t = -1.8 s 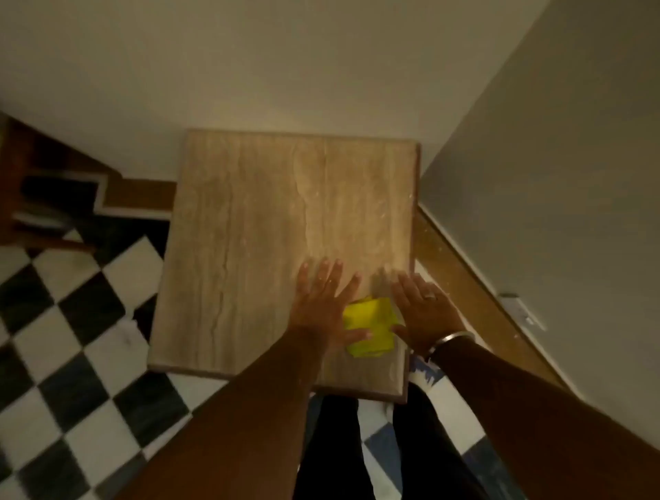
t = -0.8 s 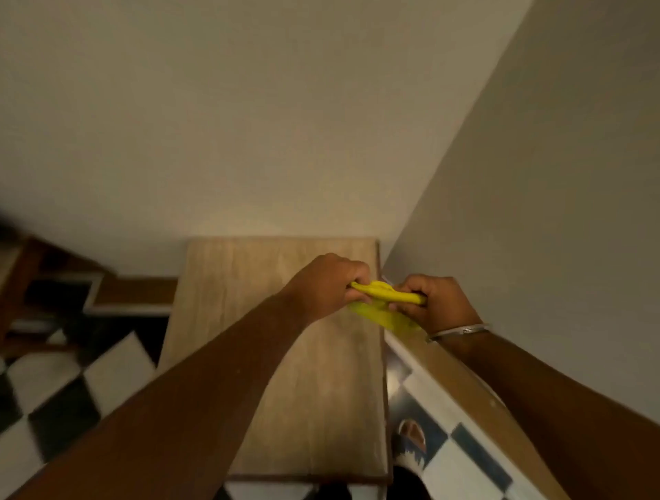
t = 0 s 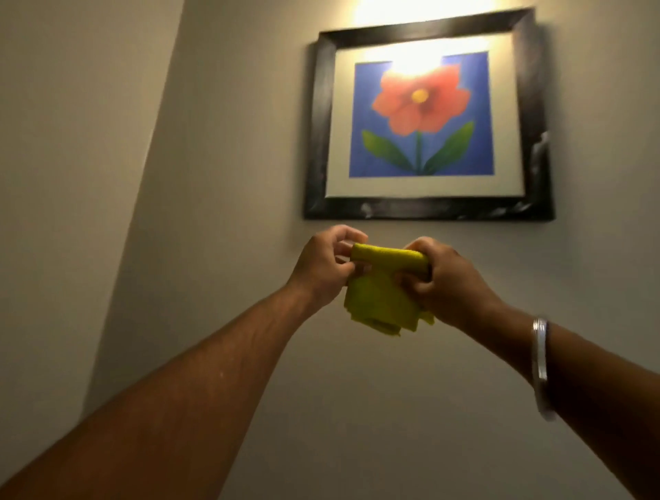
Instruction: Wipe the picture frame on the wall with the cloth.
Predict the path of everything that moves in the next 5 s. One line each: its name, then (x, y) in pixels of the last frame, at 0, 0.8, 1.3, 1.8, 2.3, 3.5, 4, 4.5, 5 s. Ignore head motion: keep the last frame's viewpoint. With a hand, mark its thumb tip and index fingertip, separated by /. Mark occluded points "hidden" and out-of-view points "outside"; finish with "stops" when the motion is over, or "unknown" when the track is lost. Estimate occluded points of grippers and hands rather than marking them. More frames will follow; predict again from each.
yellow cloth: (386, 288) (415, 221) (521, 215) (520, 209) (528, 219) (443, 220) (509, 200) (514, 208) (509, 178)
left hand: (365, 266)/(366, 245) (379, 208)/(354, 171) (375, 208)/(358, 168) (376, 211)/(357, 171) (376, 211)/(356, 171) (376, 212)/(364, 172) stops
right hand: (397, 276)/(401, 261) (418, 228)/(417, 202) (510, 225)/(529, 189) (527, 231)/(534, 192) (524, 240)/(535, 201) (422, 241)/(423, 203) (501, 202)/(514, 169) (507, 203)/(520, 159) (517, 180)/(522, 152)

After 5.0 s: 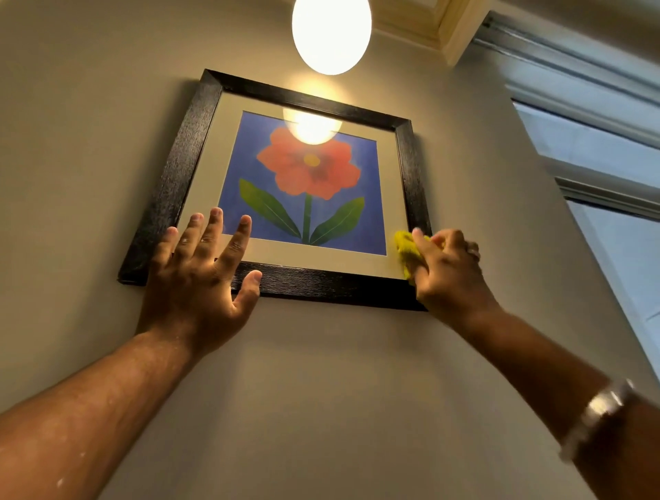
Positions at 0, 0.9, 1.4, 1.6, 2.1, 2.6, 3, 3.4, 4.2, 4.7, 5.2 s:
yellow cloth: (408, 254) (412, 204) (403, 191) (399, 155) (409, 224) (408, 217) (424, 211) (425, 213) (407, 206) (398, 195) (405, 276)
left hand: (254, 275)/(244, 219) (255, 273)/(242, 215) (252, 275)/(241, 217) (253, 275)/(241, 216) (254, 274)/(243, 216) (254, 275)/(243, 217) (256, 277)/(245, 219) (252, 274)/(240, 213) (253, 276)/(240, 214) (249, 276)/(238, 216) (168, 290)/(159, 217)
right hand: (417, 256)/(419, 228) (421, 215)/(417, 208) (417, 201)/(406, 180) (406, 167)/(404, 160) (424, 232)/(411, 214) (423, 234)/(414, 231) (436, 222)/(431, 212) (437, 220)/(442, 220) (418, 216)/(415, 213) (400, 214)/(402, 212) (381, 295)/(385, 265)

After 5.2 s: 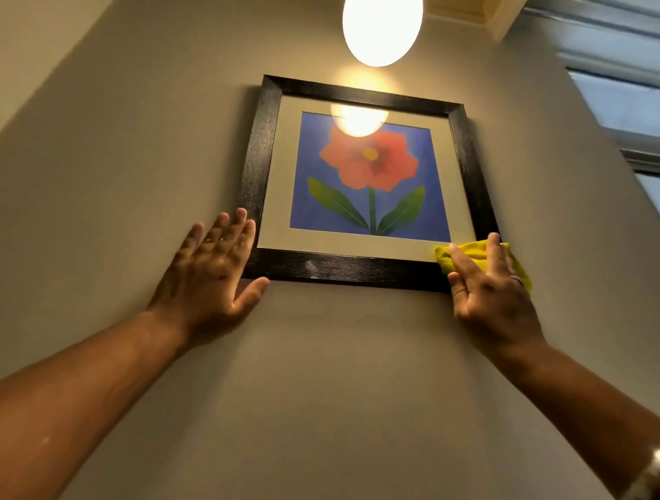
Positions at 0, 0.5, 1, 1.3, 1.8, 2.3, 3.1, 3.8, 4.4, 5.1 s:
yellow cloth: (477, 260) (326, 255) (363, 258) (305, 259) (333, 261) (312, 243) (428, 208) (455, 198) (455, 167) (356, 184)
left hand: (270, 280)/(254, 217) (269, 298)/(253, 225) (268, 296)/(252, 225) (270, 297)/(253, 224) (270, 297)/(251, 224) (271, 296)/(255, 223) (287, 288)/(256, 232) (351, 242)/(273, 197) (345, 248)/(296, 200) (331, 268)/(256, 204)
right hand: (454, 278)/(456, 250) (322, 277)/(318, 250) (360, 268)/(367, 253) (319, 273)/(322, 253) (319, 284)/(317, 251) (296, 255)/(296, 230) (420, 213)/(417, 181) (458, 205)/(459, 171) (448, 166)/(460, 138) (349, 206)/(350, 168)

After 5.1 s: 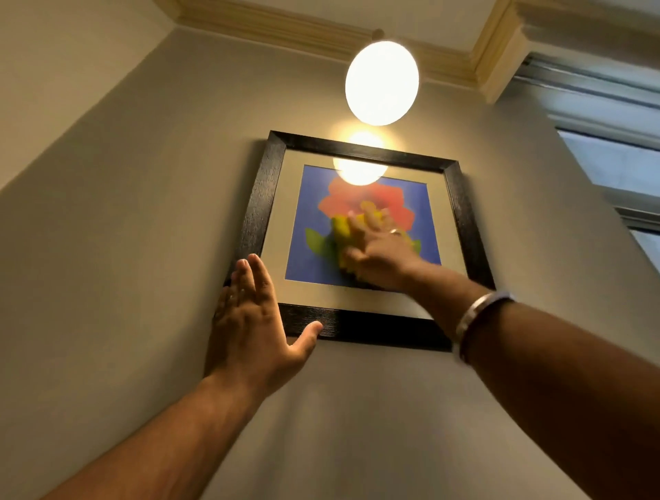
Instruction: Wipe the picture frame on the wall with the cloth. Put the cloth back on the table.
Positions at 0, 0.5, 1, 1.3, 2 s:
yellow cloth: (351, 236) (388, 312) outside hidden hidden
left hand: (319, 324)/(248, 257) (303, 337)/(268, 259) outside/(245, 439) unknown
right hand: (343, 258)/(345, 221) (359, 359)/(372, 284) outside unknown

